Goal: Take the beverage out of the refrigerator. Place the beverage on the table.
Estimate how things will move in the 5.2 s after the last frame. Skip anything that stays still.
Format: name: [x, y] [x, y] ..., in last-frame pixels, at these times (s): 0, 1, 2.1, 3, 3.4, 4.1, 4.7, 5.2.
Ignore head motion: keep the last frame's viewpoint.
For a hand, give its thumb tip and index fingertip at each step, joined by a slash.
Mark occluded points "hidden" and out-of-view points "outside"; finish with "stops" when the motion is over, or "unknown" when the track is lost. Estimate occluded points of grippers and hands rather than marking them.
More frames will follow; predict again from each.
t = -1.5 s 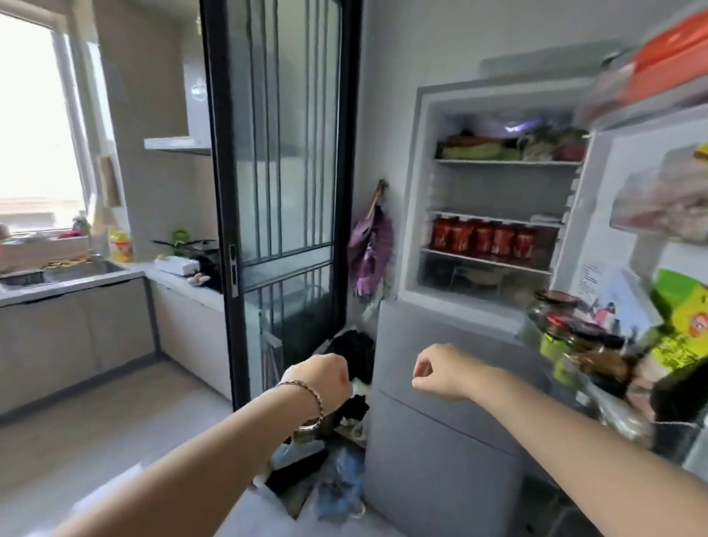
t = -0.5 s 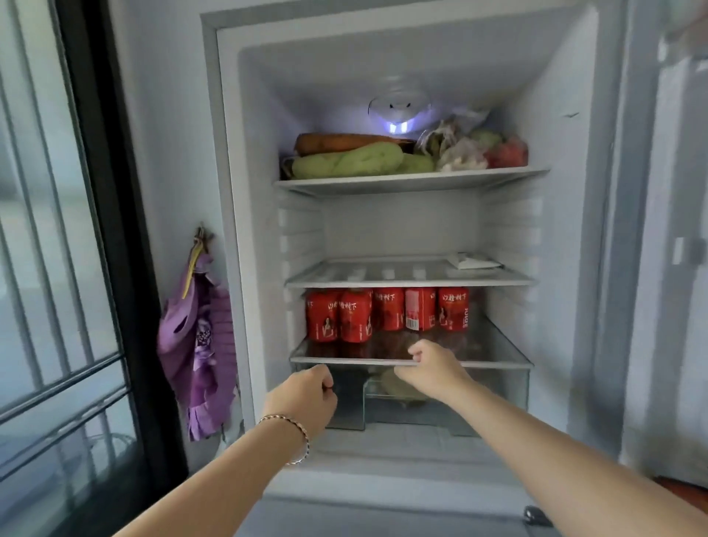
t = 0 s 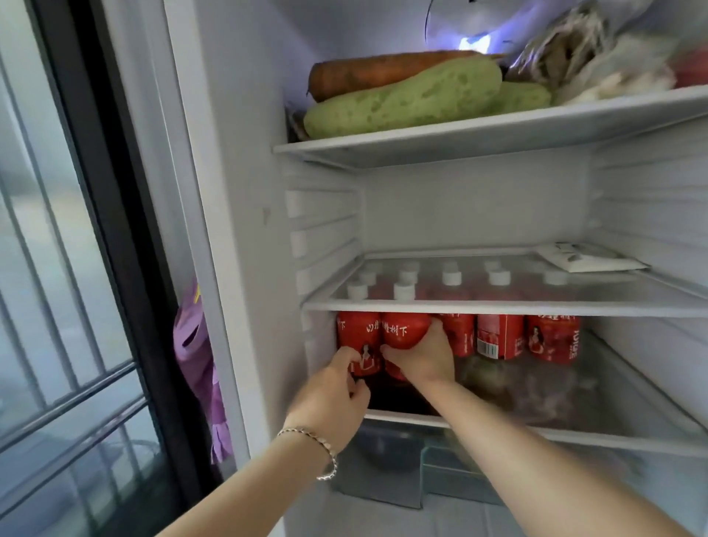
red juice bottle with white cap: [405, 332] [341, 411] [360, 481] [393, 443] [390, 448] [391, 452] outside hidden
red juice bottle with white cap: [358, 332] [359, 319] [446, 414] [457, 380] [460, 384] [462, 386] [403, 463] outside
red juice bottle with white cap: [553, 327] [553, 327] [553, 327] [559, 358] [572, 383] [609, 385] [487, 467] outside
left hand: [362, 377]/[367, 355] [356, 345]/[334, 357] [452, 394]/[411, 381] [457, 345]/[423, 354] [461, 351]/[425, 352] [466, 355]/[426, 356] [422, 425]/[374, 410] outside
right hand: [377, 347]/[418, 317] [336, 337]/[367, 314] [412, 448]/[426, 371] [521, 386]/[572, 347] [535, 327]/[570, 322] [655, 332]/[659, 366] [449, 386]/[481, 397] outside

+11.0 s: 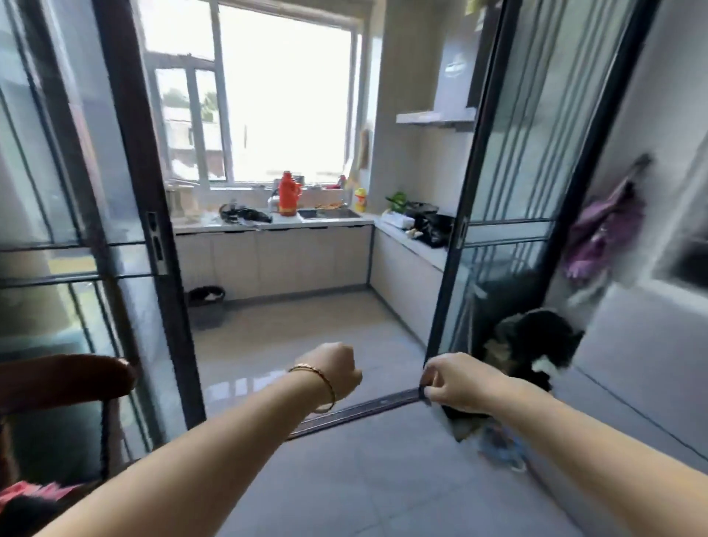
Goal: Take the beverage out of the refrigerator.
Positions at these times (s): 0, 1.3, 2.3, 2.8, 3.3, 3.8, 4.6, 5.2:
left hand: [356, 364]/[349, 365] outside outside outside outside outside outside outside
right hand: [421, 389]/[418, 384] outside outside outside outside outside outside outside

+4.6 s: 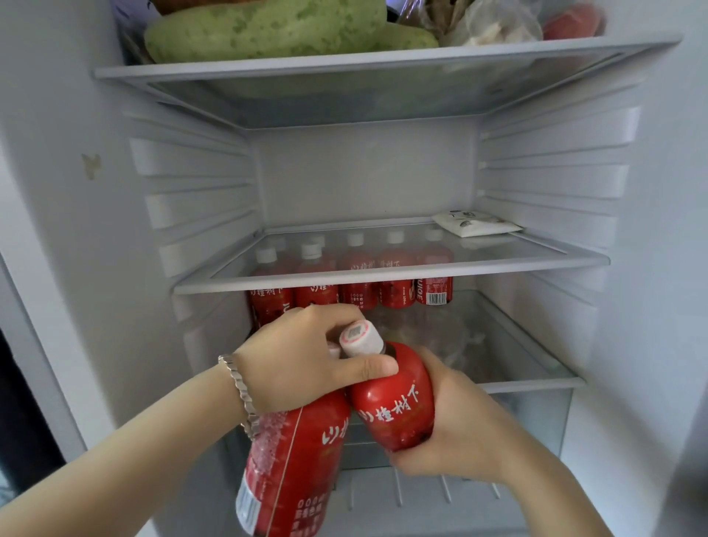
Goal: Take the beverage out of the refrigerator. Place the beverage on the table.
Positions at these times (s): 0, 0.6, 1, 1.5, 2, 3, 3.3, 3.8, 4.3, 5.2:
red juice bottle with white cap: [292, 460] [183, 473] [166, 475] [195, 468] [197, 474] [177, 502] outside hidden hidden hidden
red juice bottle with white cap: [387, 387] [287, 383] [273, 391] [303, 392] [307, 396] [301, 417] outside hidden hidden hidden
red juice bottle with white cap: [315, 285] [317, 293] [320, 303] [383, 340] [378, 337] [376, 349] [320, 476] hidden hidden hidden
left hand: [401, 367]/[380, 346] [290, 327]/[260, 344] [272, 344]/[238, 356] [305, 345]/[276, 351] [309, 349]/[278, 354] [316, 366]/[278, 368] [228, 470]/[160, 485] unknown
right hand: [385, 467]/[372, 353] [296, 328]/[332, 305] [294, 346]/[339, 310] [347, 375]/[392, 321] [349, 303]/[367, 290] [370, 303]/[393, 319] [258, 391]/[297, 390] unknown

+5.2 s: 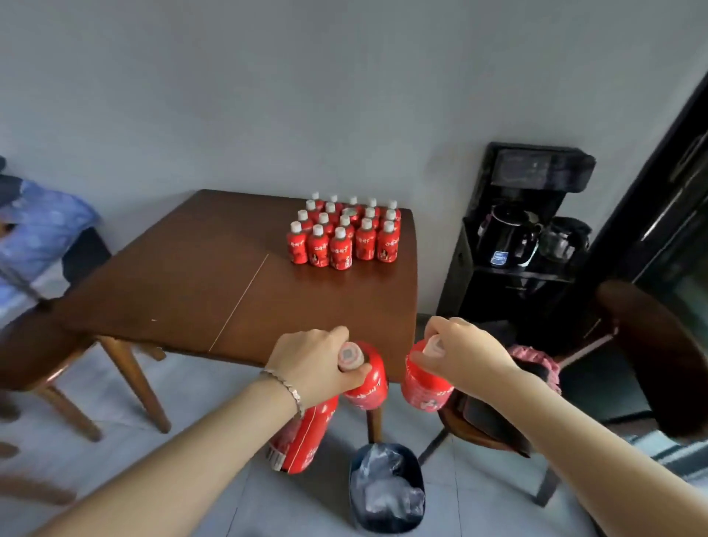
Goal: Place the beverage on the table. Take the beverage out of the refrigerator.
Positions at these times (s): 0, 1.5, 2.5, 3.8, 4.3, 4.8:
red juice bottle with white cap: [302, 434] [288, 245] [310, 246] [288, 254] [273, 225] hidden
red juice bottle with white cap: [363, 374] [319, 237] [381, 251] [379, 250] [379, 250] hidden
red juice bottle with white cap: [428, 376] [357, 243] [362, 254] [362, 254] [362, 254] hidden
left hand: [370, 360]/[335, 357] [324, 240]/[314, 237] [325, 239]/[318, 241] [297, 254]/[283, 253] [305, 232]/[308, 236] [376, 392]/[383, 397]
right hand: [406, 347]/[424, 338] [358, 234]/[361, 226] [375, 249]/[399, 251] [336, 277]/[334, 275] [329, 264]/[331, 267] [359, 466]/[371, 473]

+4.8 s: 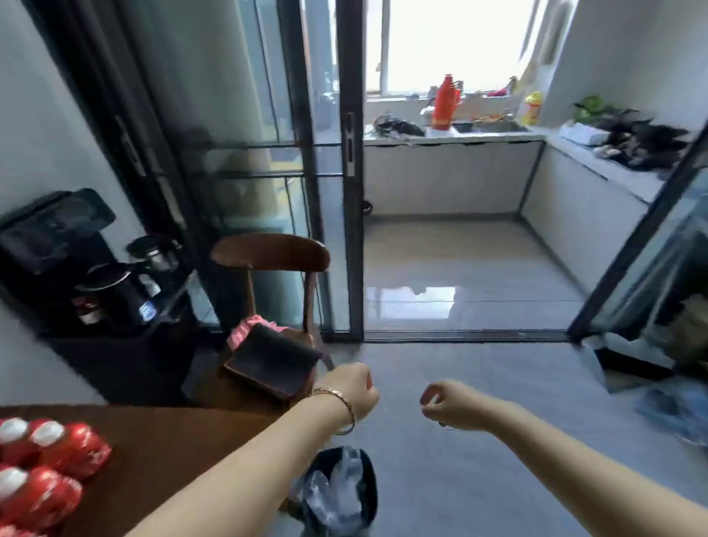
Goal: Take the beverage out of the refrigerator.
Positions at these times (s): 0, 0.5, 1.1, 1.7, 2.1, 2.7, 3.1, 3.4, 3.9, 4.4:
left hand: [372, 384]/[369, 385] outside outside outside outside outside outside outside outside outside
right hand: [423, 409]/[419, 406] outside outside outside outside outside outside outside outside outside

